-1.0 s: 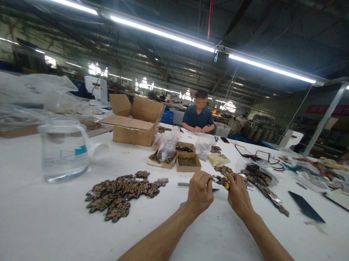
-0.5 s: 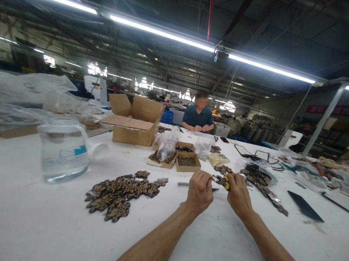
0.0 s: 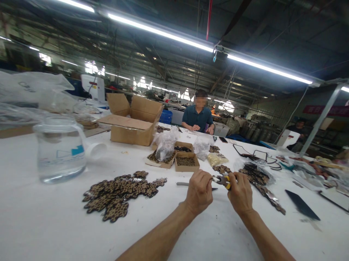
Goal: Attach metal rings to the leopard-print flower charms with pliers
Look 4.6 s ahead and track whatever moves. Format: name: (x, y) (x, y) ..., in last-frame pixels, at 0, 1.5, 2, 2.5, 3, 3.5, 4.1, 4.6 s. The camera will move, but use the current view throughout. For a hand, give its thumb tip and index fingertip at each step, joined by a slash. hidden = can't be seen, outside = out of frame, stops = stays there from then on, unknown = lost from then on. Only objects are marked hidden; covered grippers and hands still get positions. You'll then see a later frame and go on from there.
yellow-and-black pliers: (225, 183) (226, 182) (229, 181) (221, 202) (220, 205) (230, 210) stops
leopard-print flower charm: (212, 179) (213, 179) (209, 176) (207, 178) (207, 184) (221, 192) (213, 200) (211, 207)
left hand: (210, 181)/(214, 183) (212, 182)/(216, 184) (213, 178)/(215, 175) (207, 174)/(208, 171) (209, 178)/(210, 177) (222, 190)/(220, 189) (220, 202)/(218, 200) (218, 202)/(218, 201)
right hand: (234, 184)/(228, 175) (234, 185)/(227, 172) (236, 188)/(227, 176) (238, 204)/(224, 196) (236, 208)/(222, 198) (231, 193)/(225, 182) (221, 200)/(220, 201) (224, 200)/(221, 203)

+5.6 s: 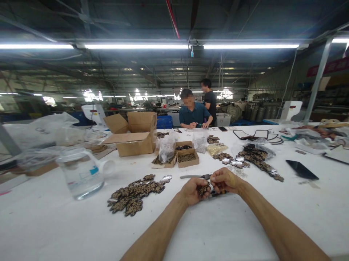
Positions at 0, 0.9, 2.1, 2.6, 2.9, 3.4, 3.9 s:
leopard-print flower charm: (204, 189) (152, 159) hidden hidden hidden hidden hidden
leopard-print flower charm: hidden hidden hidden (238, 162) (238, 162) (214, 170) (205, 178)
left hand: (207, 184)/(210, 186) (156, 163)/(157, 159) (193, 176)/(194, 175) (192, 177)/(193, 176) (193, 177)/(193, 176) (203, 175)/(202, 167) (208, 179)/(203, 177)

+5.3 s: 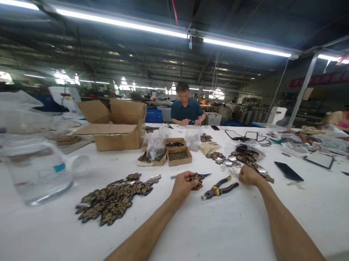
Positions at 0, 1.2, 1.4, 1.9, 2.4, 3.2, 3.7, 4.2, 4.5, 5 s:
grey long-nose pliers: (197, 176) (197, 176) (197, 176) (197, 176) (197, 176) (172, 192) (111, 195) (156, 185) (193, 170) (202, 172)
leopard-print flower charm: (195, 181) (195, 179) (195, 179) (195, 181) (192, 183) (179, 172) (175, 174) (175, 175) (179, 173) (180, 172)
left hand: (202, 180)/(197, 177) (202, 180)/(204, 179) (202, 180)/(203, 180) (202, 182)/(202, 183) (196, 185)/(197, 187) (180, 175)/(181, 177) (178, 173)/(180, 175) (178, 173)/(179, 174) (184, 173)/(184, 176) (183, 172)/(184, 174)
right hand: (243, 177)/(243, 178) (204, 179)/(206, 177) (204, 179)/(205, 178) (203, 182)/(201, 183) (213, 174)/(212, 174) (208, 185)/(206, 182) (189, 156)/(192, 159) (188, 165)/(188, 169) (204, 162)/(208, 162) (198, 179)/(194, 181)

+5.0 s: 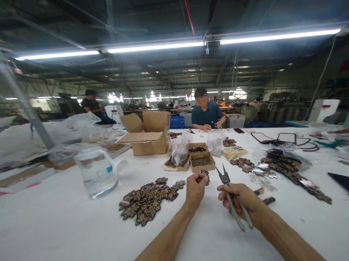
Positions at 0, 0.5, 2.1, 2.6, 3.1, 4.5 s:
grey long-nose pliers: (230, 190) (222, 204) hidden hidden outside (174, 241)
leopard-print flower charm: (203, 177) (198, 174) hidden hidden (195, 184) (197, 175)
right hand: (223, 187)/(219, 188) (225, 216)/(212, 195) unknown

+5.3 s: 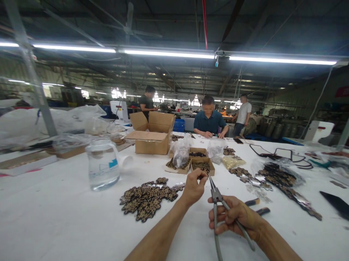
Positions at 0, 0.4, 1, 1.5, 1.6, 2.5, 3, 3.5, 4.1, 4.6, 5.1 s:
grey long-nose pliers: (219, 203) (220, 200) (216, 201) (212, 198) (212, 197) (201, 199) (201, 199) (201, 202) (200, 199) stops
leopard-print flower charm: (202, 177) (201, 184) (199, 195) (199, 195) (199, 195) hidden hidden hidden hidden hidden hidden
small metal ring: hidden hidden (208, 176) (203, 174) (203, 173) (195, 177) (196, 176) (197, 180) (199, 176) stops
left hand: (206, 177)/(208, 179) (207, 190)/(210, 183) (208, 173)/(208, 170) (203, 170)/(203, 169) (202, 171)/(203, 169) (196, 174)/(196, 174) (198, 173)/(197, 172) (199, 173)/(200, 177) (199, 170)/(202, 175) stops
right hand: (232, 225)/(212, 202) (231, 221)/(214, 199) (224, 224)/(209, 199) (221, 224)/(208, 202) (223, 228)/(209, 207) (208, 222)/(194, 215) (210, 225)/(194, 215) (206, 225)/(192, 218) (203, 233)/(192, 219) stops

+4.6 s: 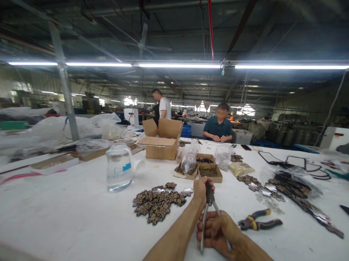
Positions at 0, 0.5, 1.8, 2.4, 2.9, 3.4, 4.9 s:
grey long-nose pliers: (210, 202) (210, 201) (211, 203) (211, 202) (211, 203) (210, 206) (236, 177)
left hand: (208, 174)/(211, 179) (207, 175)/(211, 179) (206, 176)/(208, 178) (207, 176)/(208, 178) (207, 177)/(208, 179) (207, 178)/(209, 180) (240, 188)/(238, 188)
right hand: (213, 236)/(203, 221) (214, 235)/(203, 220) (220, 231)/(203, 218) (220, 235)/(201, 218) (218, 231)/(204, 219) (214, 231)/(202, 222) unknown

